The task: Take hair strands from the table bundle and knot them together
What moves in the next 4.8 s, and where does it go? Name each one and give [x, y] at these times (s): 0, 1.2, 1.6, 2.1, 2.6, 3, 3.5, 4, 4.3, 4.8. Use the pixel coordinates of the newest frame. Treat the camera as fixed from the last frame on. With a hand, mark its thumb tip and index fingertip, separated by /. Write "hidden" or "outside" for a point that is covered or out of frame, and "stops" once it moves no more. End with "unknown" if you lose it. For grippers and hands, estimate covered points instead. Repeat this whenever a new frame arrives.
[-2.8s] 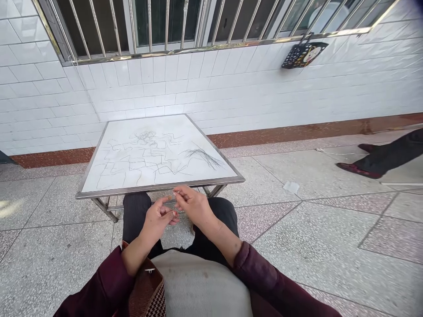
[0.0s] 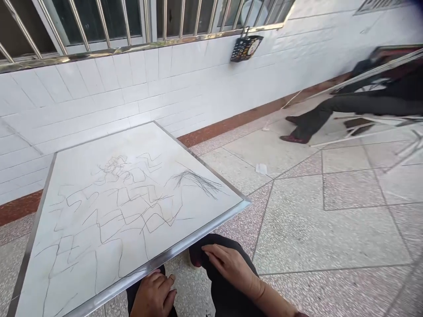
thin wire-like strand: hidden hidden [203, 192] outside outside outside outside outside outside outside
left hand: [171, 291]/[177, 279] [161, 278]/[165, 278] [170, 292]/[175, 290] outside/[206, 296] outside/[203, 314] outside/[192, 309] outside/[180, 310] outside/[155, 304] outside/[151, 299] outside
right hand: [207, 254]/[199, 253] [185, 188]/[185, 182] [204, 200]/[198, 199] outside outside outside outside outside outside outside

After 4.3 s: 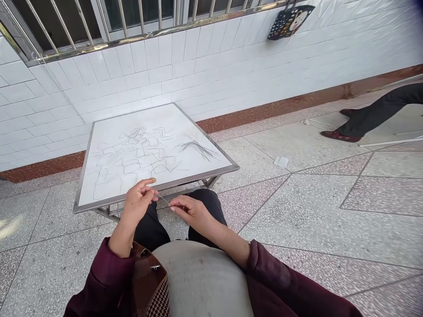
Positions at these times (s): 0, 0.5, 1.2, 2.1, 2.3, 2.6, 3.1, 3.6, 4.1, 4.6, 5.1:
thin wire-like strand: [165, 201] [180, 195] [167, 204] [165, 207] [163, 207] [162, 206] [163, 204] [167, 203] [165, 202] [168, 202] [169, 201]
left hand: [155, 190]/[156, 180] [155, 200]/[160, 199] [166, 195]/[165, 193] [166, 198]/[166, 194] [165, 199]/[164, 194] [164, 199]/[163, 194] [167, 201]/[167, 198] [171, 200]/[170, 202] [165, 195]/[164, 194] [173, 201]/[170, 193] [173, 199]/[169, 193]
right hand: [172, 207]/[170, 209] [180, 193]/[178, 196] [168, 205]/[168, 207] [167, 211]/[167, 215] [166, 213]/[165, 214] [167, 211]/[163, 213] [170, 210]/[167, 216] [169, 212]/[165, 218] [175, 202]/[176, 185] [175, 198]/[174, 201] [181, 194]/[175, 199]

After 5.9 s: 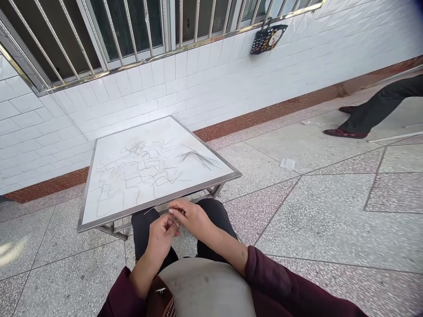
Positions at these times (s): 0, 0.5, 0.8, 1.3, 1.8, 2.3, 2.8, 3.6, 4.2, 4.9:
thin wire-like strand: [168, 214] [173, 214] [174, 206] [174, 208] [178, 208] [172, 212] [173, 215] [170, 214] [172, 219] [170, 222]
left hand: [178, 223]/[180, 221] [175, 224]/[181, 220] [169, 218]/[174, 208] [168, 211]/[174, 198] [171, 212]/[178, 198] [165, 214]/[171, 198] [165, 216]/[174, 202] [166, 215]/[172, 200] [167, 215]/[176, 202] [164, 213]/[170, 200]
right hand: [172, 209]/[169, 211] [175, 206]/[173, 212] [179, 205]/[174, 208] [177, 209]/[178, 216] [180, 207]/[181, 214] [177, 214]/[174, 218] [178, 216]/[175, 221] [176, 219]/[175, 224] [175, 227]/[172, 226] [175, 236]/[173, 232]

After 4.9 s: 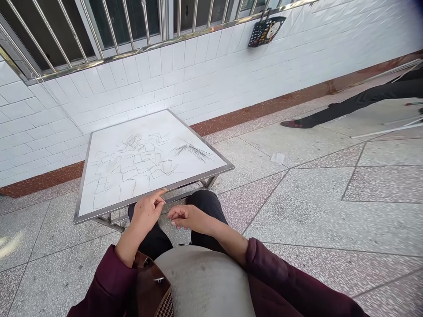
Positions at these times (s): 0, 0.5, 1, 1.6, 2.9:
thin wire-like strand: [166, 211] [164, 207] [164, 204] [177, 190] [160, 194]
left hand: [160, 203]/[167, 191] [154, 197]/[156, 185] [155, 191]/[154, 181] [165, 212]/[167, 213] [160, 195]/[156, 189]
right hand: [171, 224]/[169, 220] [175, 213]/[173, 210] [174, 208]/[168, 209] [185, 181]/[179, 182] [163, 190]/[162, 191]

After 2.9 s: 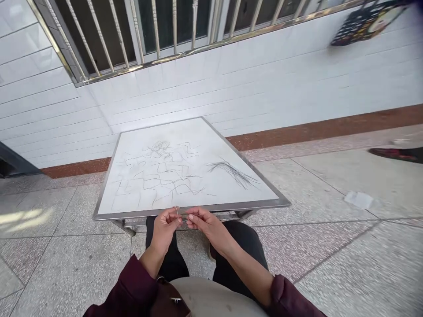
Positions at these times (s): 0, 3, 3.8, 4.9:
right hand: [188, 213]/[185, 212] [226, 234]/[220, 229] [228, 220]/[220, 218] [228, 169]/[228, 171]

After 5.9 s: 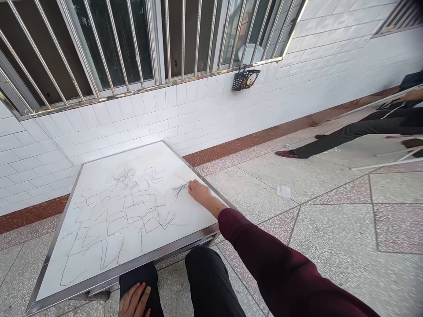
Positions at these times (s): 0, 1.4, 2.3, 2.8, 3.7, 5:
thin wire-like strand: [188, 186] [188, 312] outside outside outside [167, 316]
left hand: [140, 301]/[150, 288] outside/[159, 272] outside/[168, 291] outside/[126, 277] [166, 311]/[172, 270] [153, 304]/[150, 261]
right hand: [189, 188]/[190, 189] [179, 288]/[174, 289] [183, 308]/[175, 315] [196, 278]/[191, 283] [181, 308]/outside outside/[159, 312]

